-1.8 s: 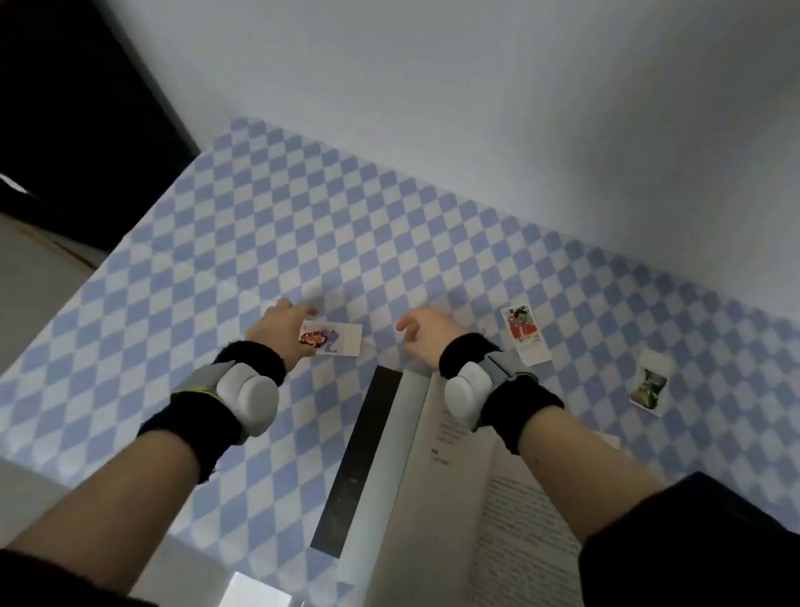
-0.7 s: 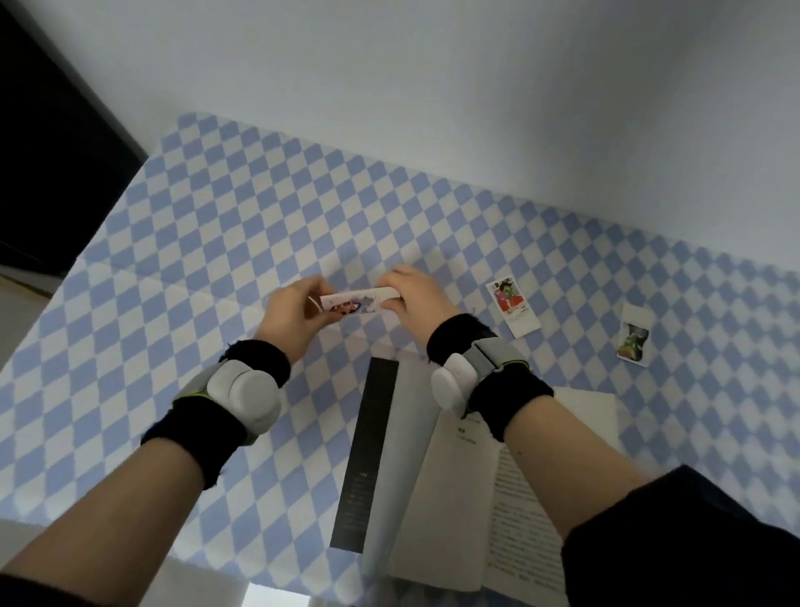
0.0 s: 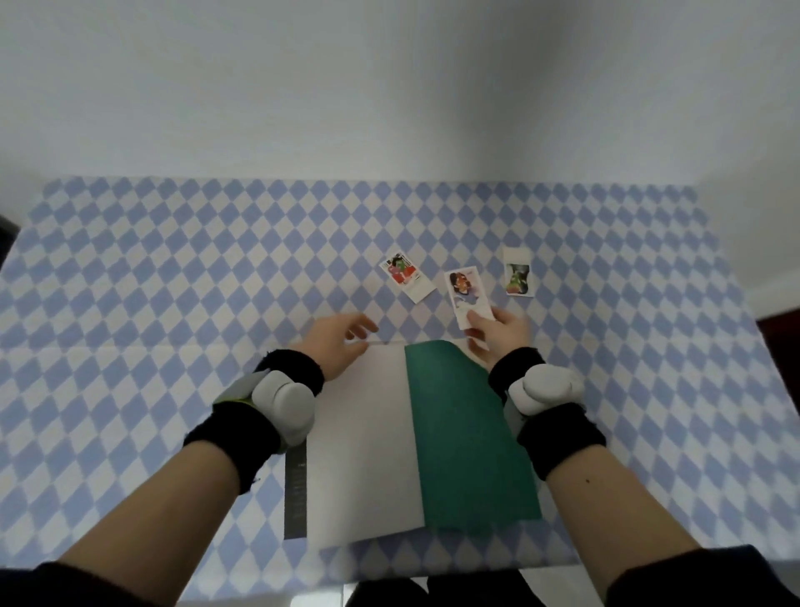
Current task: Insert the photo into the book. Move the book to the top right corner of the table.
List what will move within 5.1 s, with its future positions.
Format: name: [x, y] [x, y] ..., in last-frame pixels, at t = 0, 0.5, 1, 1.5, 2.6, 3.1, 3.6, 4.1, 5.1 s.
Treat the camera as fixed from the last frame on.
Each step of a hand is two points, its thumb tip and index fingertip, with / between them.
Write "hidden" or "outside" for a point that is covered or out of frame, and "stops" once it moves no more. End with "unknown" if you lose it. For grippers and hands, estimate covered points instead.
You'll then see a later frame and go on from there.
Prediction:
photo of a purple cartoon figure: [469, 298] [442, 341] [421, 362] [423, 361] [422, 358] [421, 347] [419, 337] [419, 337] [522, 276]
black book: [412, 441] [412, 436] [404, 443] [404, 440] [411, 437] [466, 430] [462, 426] [461, 427] [495, 373]
left hand: [367, 338]/[374, 329] [348, 338]/[352, 345] [336, 333]/[339, 346] [344, 381]/[333, 345] [356, 341]/[350, 343] [441, 319]/[435, 347] [418, 375]/[423, 367] [421, 386]/[425, 385] [517, 345]/[502, 308]
right hand: [470, 317]/[467, 312] [437, 369]/[438, 356] [412, 385]/[432, 370] [419, 368]/[442, 358] [441, 365]/[454, 347] [497, 361]/[501, 356] [485, 377]/[509, 361] [484, 380]/[511, 373] [537, 363]/[545, 364]

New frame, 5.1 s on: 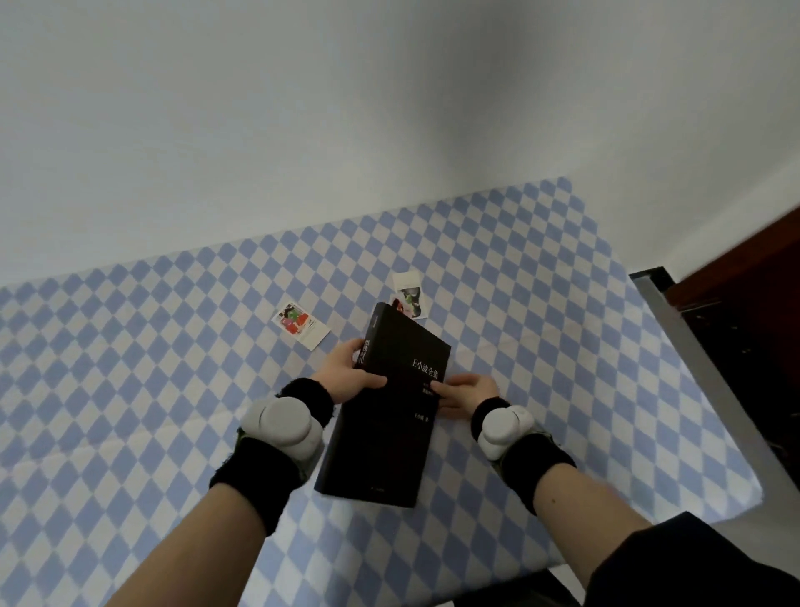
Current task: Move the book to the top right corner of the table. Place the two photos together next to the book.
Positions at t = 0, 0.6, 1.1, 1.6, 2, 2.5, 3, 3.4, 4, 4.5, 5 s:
photo of a purple cartoon figure: [398, 305] [490, 211] [506, 190] stops
black book: [389, 407] [541, 281] [553, 238] [552, 234] stops
photo of a red cartoon figure: [300, 325] [300, 325] [300, 325] [300, 325] [300, 325] [299, 326] [300, 326] [326, 348] [339, 324] hidden hidden
photo of a green cartoon figure: [409, 294] [409, 294] [409, 294] [409, 294] [409, 294] [408, 297] [406, 306] [385, 337] [372, 324] [375, 328] [383, 325]
left hand: [387, 380]/[379, 343] [521, 266]/[496, 254] [530, 251]/[512, 231] [535, 244]/[518, 226] [463, 252]/[463, 235] [302, 327]/[270, 304] [308, 338]/[264, 302] [313, 337]/[305, 327] [339, 327]/[339, 321] [348, 323]/[351, 319] [357, 307]/[363, 309]
right hand: [429, 386]/[442, 384] [570, 271]/[576, 259] [578, 232]/[595, 213] [575, 225]/[596, 207] [555, 217]/[567, 194] [402, 310]/[412, 270] [394, 326]/[405, 266] [400, 316]/[400, 290] [397, 326]/[403, 308] [401, 322]/[397, 333] [404, 325]/[406, 345]

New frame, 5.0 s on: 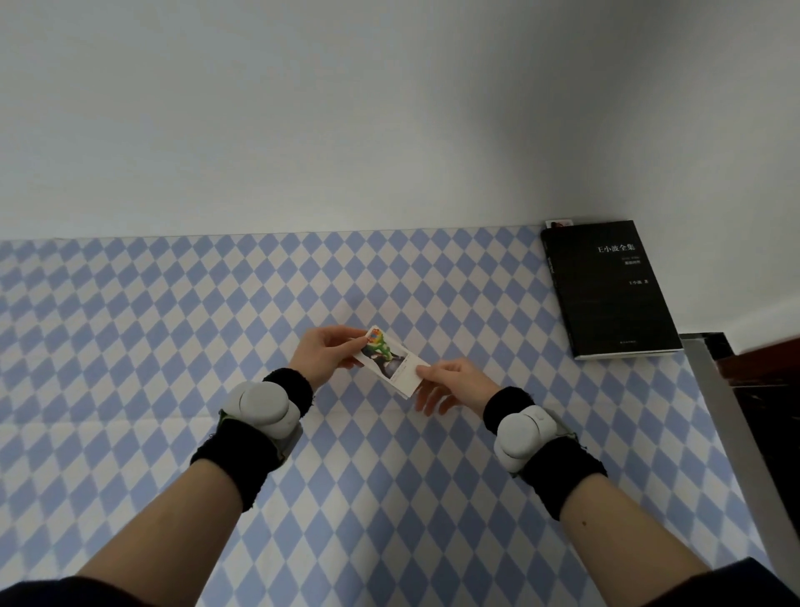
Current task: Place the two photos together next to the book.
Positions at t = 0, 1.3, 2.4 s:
photo of a green cartoon figure: [391, 362] [518, 280] [553, 238]
left hand: [366, 337]/[373, 338] [483, 280]/[475, 268] [524, 239]/[508, 230]
right hand: [414, 367]/[411, 392] [580, 284]/[576, 301] [569, 298]/[596, 289]

